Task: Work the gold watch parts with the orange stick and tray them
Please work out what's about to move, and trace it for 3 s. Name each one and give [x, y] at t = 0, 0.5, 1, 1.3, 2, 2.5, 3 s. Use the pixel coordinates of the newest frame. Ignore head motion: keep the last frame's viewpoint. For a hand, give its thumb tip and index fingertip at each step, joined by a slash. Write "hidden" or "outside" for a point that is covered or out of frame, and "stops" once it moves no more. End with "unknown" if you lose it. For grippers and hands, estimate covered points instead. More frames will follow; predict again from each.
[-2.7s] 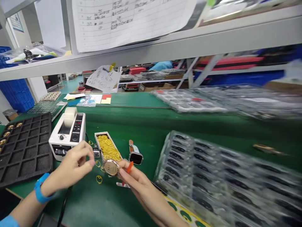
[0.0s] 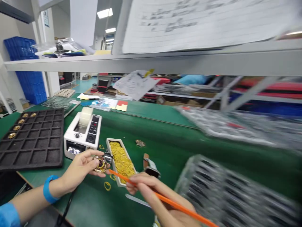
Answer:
round gold watch case: [100, 164] [123, 163] [124, 169] [126, 171] [119, 171] [118, 174] [124, 180]
orange plastic stick: [160, 197] [163, 196] [161, 206] [151, 207] [184, 209] [141, 211] [138, 196]
left hand: [103, 161]/[104, 154] [124, 163]/[125, 154] [127, 168]/[127, 158] [128, 171]/[128, 161] [129, 177]/[125, 167] [128, 176]/[124, 171] [125, 189]/[132, 171]
right hand: [140, 181]/[128, 184] [145, 184]/[136, 182] [144, 189]/[139, 184] [137, 190]/[130, 183] [163, 189]/[154, 180] [138, 191]/[129, 184] [134, 180]/[128, 178]

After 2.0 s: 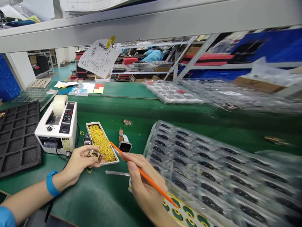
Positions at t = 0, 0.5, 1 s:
round gold watch case: [94, 156] [93, 159] [99, 163]
orange plastic stick: [144, 175] [113, 188] [110, 174]
left hand: [102, 159]/[99, 149] [101, 159]/[99, 154] [101, 170]/[105, 151]
right hand: [128, 162]/[121, 157] [110, 170]/[102, 166] [107, 160]/[102, 160]

